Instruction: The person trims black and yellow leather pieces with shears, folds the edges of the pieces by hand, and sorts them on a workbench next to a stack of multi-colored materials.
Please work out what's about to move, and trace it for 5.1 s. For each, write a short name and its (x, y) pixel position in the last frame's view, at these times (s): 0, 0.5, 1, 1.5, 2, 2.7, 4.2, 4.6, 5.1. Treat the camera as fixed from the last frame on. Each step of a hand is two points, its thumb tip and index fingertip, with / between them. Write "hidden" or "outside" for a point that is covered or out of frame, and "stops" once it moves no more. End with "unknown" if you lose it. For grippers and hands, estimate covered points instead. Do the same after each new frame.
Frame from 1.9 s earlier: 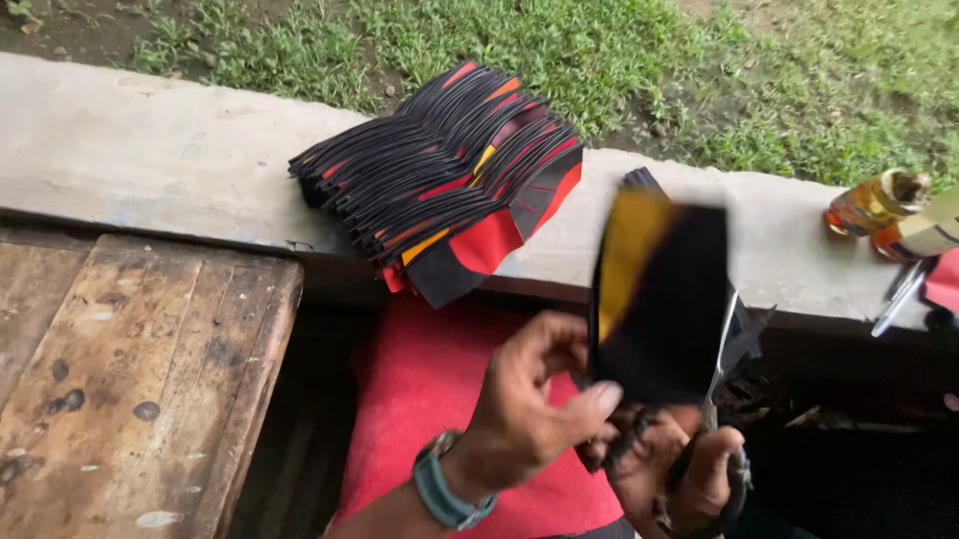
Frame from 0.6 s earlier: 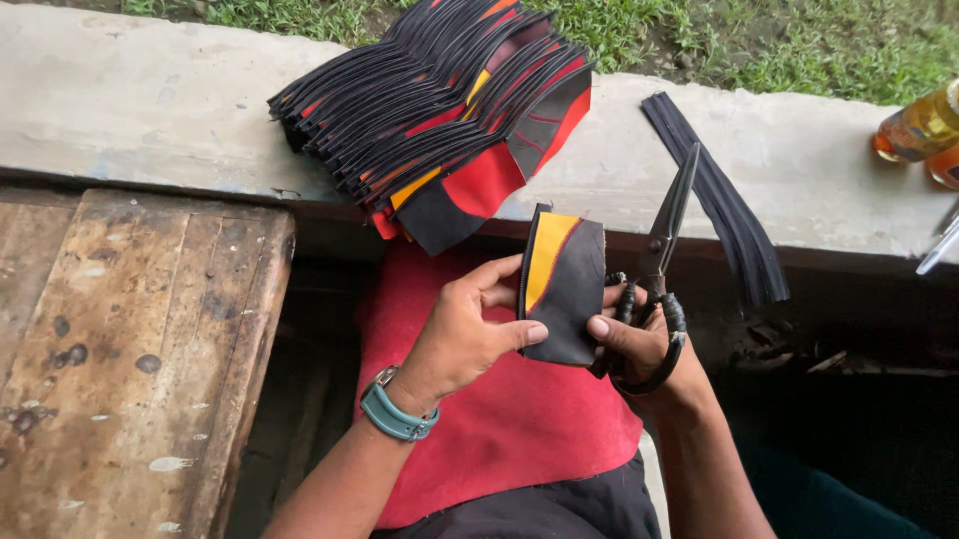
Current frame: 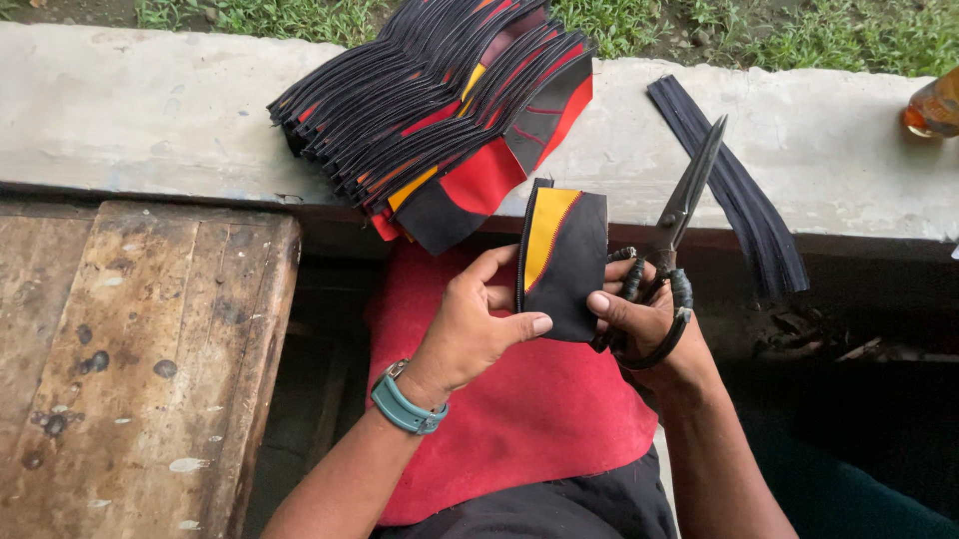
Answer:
black and yellow leather piece with tan back: (565, 264) (559, 268) (562, 259) (565, 288) (543, 265) (540, 264) (532, 267) (474, 243) (495, 243)
large black-handled shears: (664, 255) (645, 257) (640, 254) (639, 298) (650, 264) (646, 267) (667, 239) (688, 162) (685, 172)
left hand: (545, 320)/(533, 250) (536, 300)/(533, 257) (541, 297)/(538, 254) (535, 265)/(545, 252) (544, 305)/(545, 256) (544, 311)/(542, 245) (534, 319)/(535, 259) (487, 282)/(478, 237) (505, 300)/(498, 236)
right hand: (596, 297)/(604, 275) (575, 304)/(586, 284) (574, 302)/(597, 295) (573, 320)/(593, 306) (607, 285)/(601, 290) (591, 307)/(592, 296) (605, 281)/(612, 264) (689, 219)/(716, 182) (643, 223)/(643, 195)

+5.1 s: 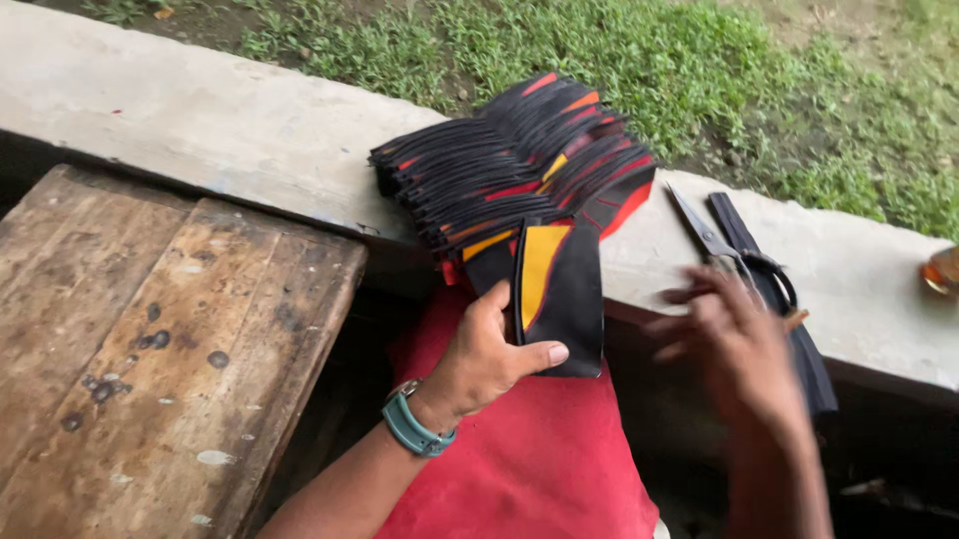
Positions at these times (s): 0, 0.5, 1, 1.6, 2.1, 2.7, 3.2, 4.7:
black and yellow leather piece with tan back: (559, 298) (567, 317) (564, 345) (572, 360) (554, 355) (546, 356) (558, 372) (546, 401)
left hand: (561, 351)/(561, 292) (559, 361)/(565, 315) (561, 336)/(565, 319) (558, 343)/(568, 335) (536, 326)/(546, 323) (538, 331)/(545, 312) (546, 408)/(555, 358) (515, 395)/(529, 381)
right hand: (689, 304)/(689, 279) (598, 344)/(595, 314) (564, 384)/(590, 330) (563, 394)/(593, 347) (560, 396)/(587, 353) (567, 394)/(576, 343) (581, 371)/(588, 334) (569, 422)/(607, 339)

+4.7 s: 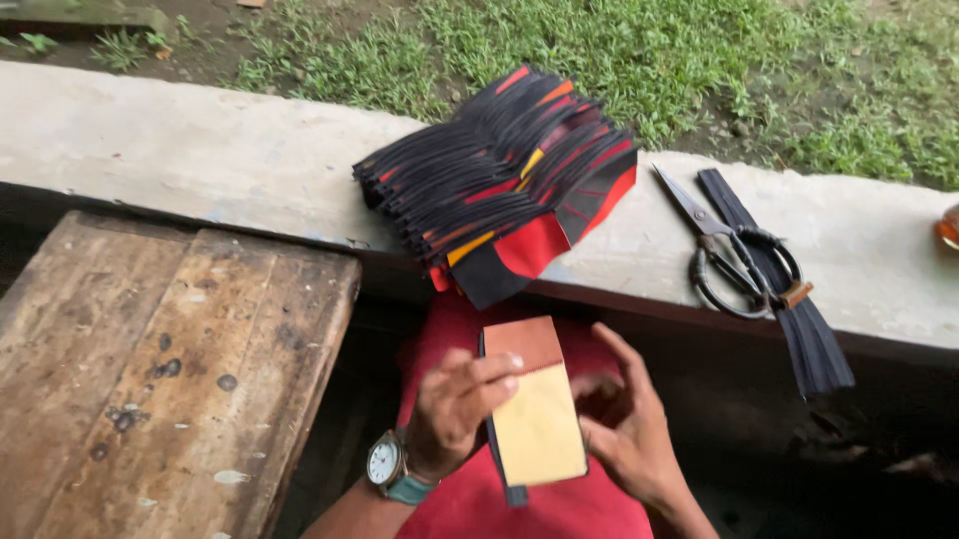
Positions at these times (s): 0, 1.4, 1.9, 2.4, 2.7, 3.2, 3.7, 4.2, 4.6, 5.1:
black and yellow leather piece with tan back: (532, 401) (528, 424) (554, 359) (563, 364) (570, 362) (574, 363) (561, 354) (559, 360) (564, 360) (578, 379)
left hand: (502, 397)/(512, 383) (516, 443)/(525, 419) (551, 429)/(541, 393) (551, 382)/(550, 369) (555, 381)/(558, 368) (550, 404)/(538, 385) (542, 381)/(543, 366) (542, 393)/(543, 367) (545, 403)/(542, 374) (592, 340)/(593, 344)
right hand: (565, 418)/(599, 331) (554, 421)/(559, 421) (563, 397)/(565, 366) (587, 380)/(577, 355) (583, 385)/(572, 351) (582, 387)/(574, 343) (597, 368)/(575, 346) (582, 401)/(572, 347) (582, 389)/(580, 334) (591, 378)/(607, 322)

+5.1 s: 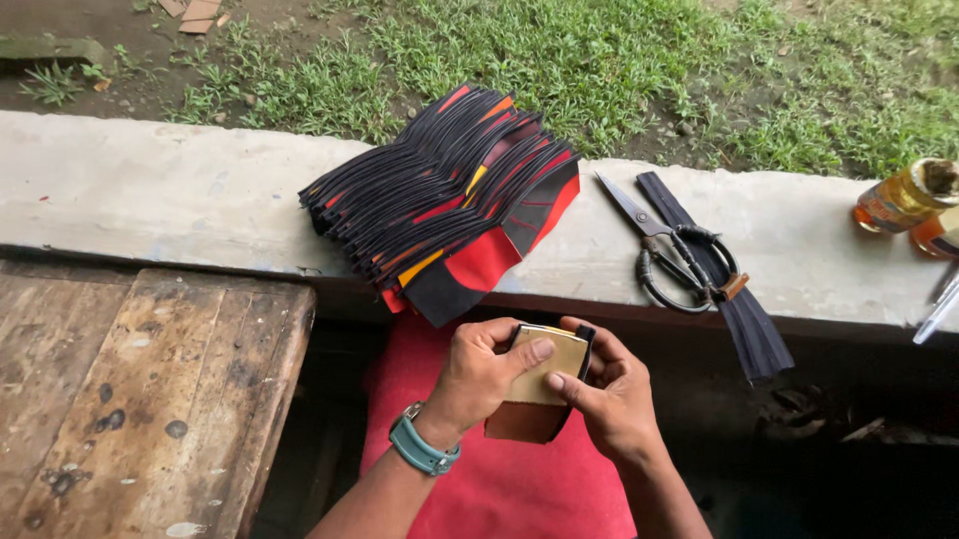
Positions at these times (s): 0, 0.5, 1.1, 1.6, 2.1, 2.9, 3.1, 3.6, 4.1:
black and yellow leather piece with tan back: (539, 382) (537, 382) (523, 396) (521, 383) (511, 389) (497, 375) (493, 376) (475, 364) (510, 367)
large black-handled shears: (668, 244) (668, 244) (668, 244) (668, 244) (668, 244) (668, 244) (679, 245) (730, 242) (725, 243)
left hand: (548, 342)/(550, 346) (544, 348)/(549, 345) (532, 366)/(530, 370) (529, 364)/(520, 371) (519, 361)/(519, 361) (500, 356)/(508, 349) (491, 340)/(498, 334) (464, 318)/(473, 307) (503, 332)/(509, 331)
right hand: (552, 379)/(566, 322) (550, 376)/(567, 328) (581, 358)/(599, 316) (564, 388)/(577, 363) (735, 320)/(755, 283) (738, 279)/(752, 262) (706, 285)/(729, 256) (723, 266)/(740, 240) (733, 273)/(760, 236)

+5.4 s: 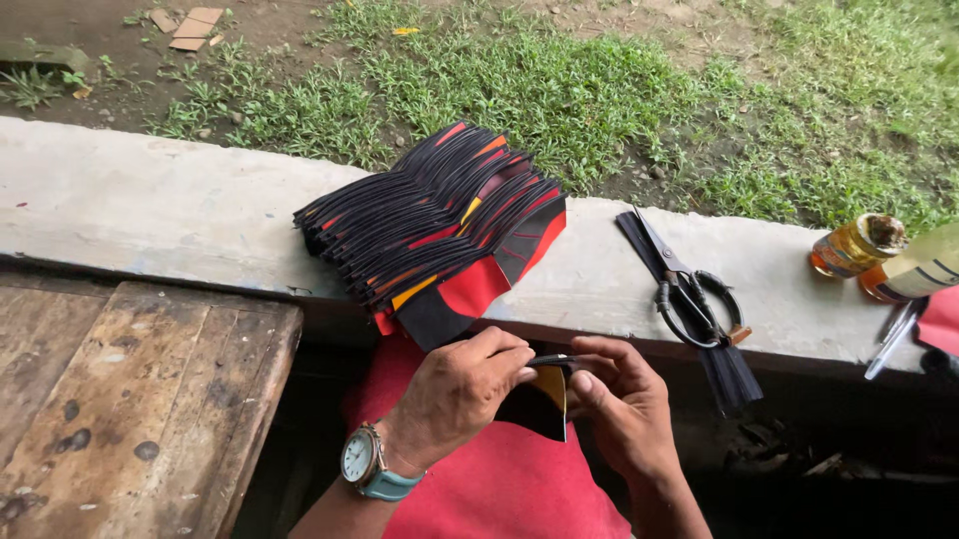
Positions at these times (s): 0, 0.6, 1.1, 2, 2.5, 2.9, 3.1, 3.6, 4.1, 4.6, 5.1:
black and yellow leather piece with tan back: (539, 392) (579, 398) (583, 402) (584, 401) (587, 400) (592, 392) (595, 396) (562, 373) (524, 327) (523, 337) (521, 391)
left hand: (531, 374)/(529, 356) (563, 392)/(572, 360) (566, 388)/(561, 342) (540, 365)/(555, 364) (543, 347)/(554, 360) (556, 373)/(577, 349) (563, 380)/(573, 353) (548, 350)/(549, 340) (468, 331)/(470, 320) (467, 339)/(460, 322) (501, 381)/(496, 364)
right hand: (580, 380)/(579, 350) (593, 381)/(593, 369) (574, 378)/(582, 364) (554, 384)/(566, 378) (548, 391)/(558, 383) (576, 379)/(588, 354) (574, 390)/(587, 367) (603, 394)/(631, 338) (544, 408)/(549, 371) (553, 380)/(543, 372) (551, 396)/(547, 384)

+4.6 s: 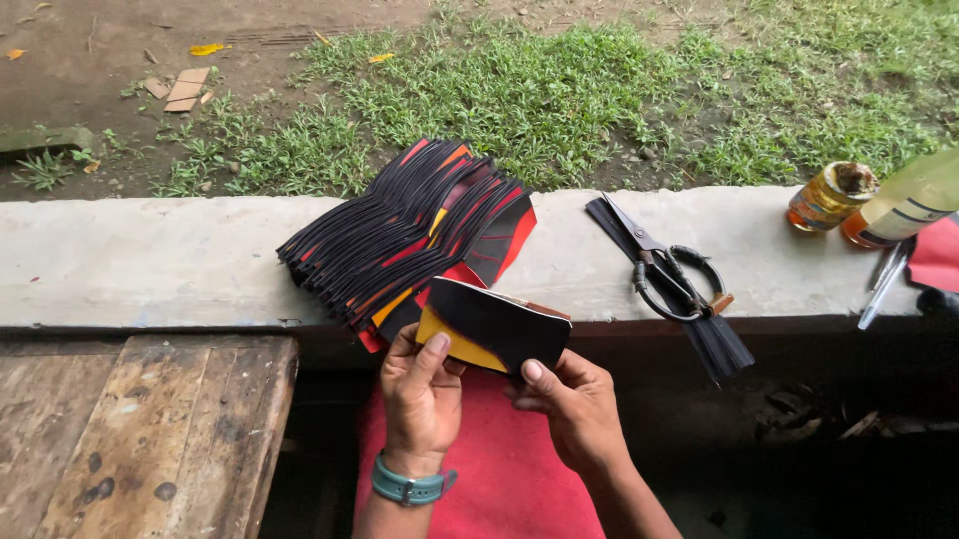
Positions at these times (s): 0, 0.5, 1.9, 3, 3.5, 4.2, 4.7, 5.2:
black and yellow leather piece with tan back: (494, 329) (500, 382) (499, 391) (504, 386) (519, 358) (524, 354) (517, 386) (515, 399)
left hand: (438, 339)/(430, 324) (476, 374)/(470, 359) (475, 365)/(473, 355) (492, 362)/(473, 327) (494, 371)/(499, 339) (495, 394)/(510, 365) (496, 374)/(502, 359) (499, 358)/(506, 355)
right hand: (530, 368)/(522, 362) (531, 383)/(528, 373) (522, 383)/(519, 365) (522, 386)/(517, 349) (523, 377)/(513, 345) (531, 384)/(520, 350) (535, 375)/(530, 355) (540, 375)/(538, 371)

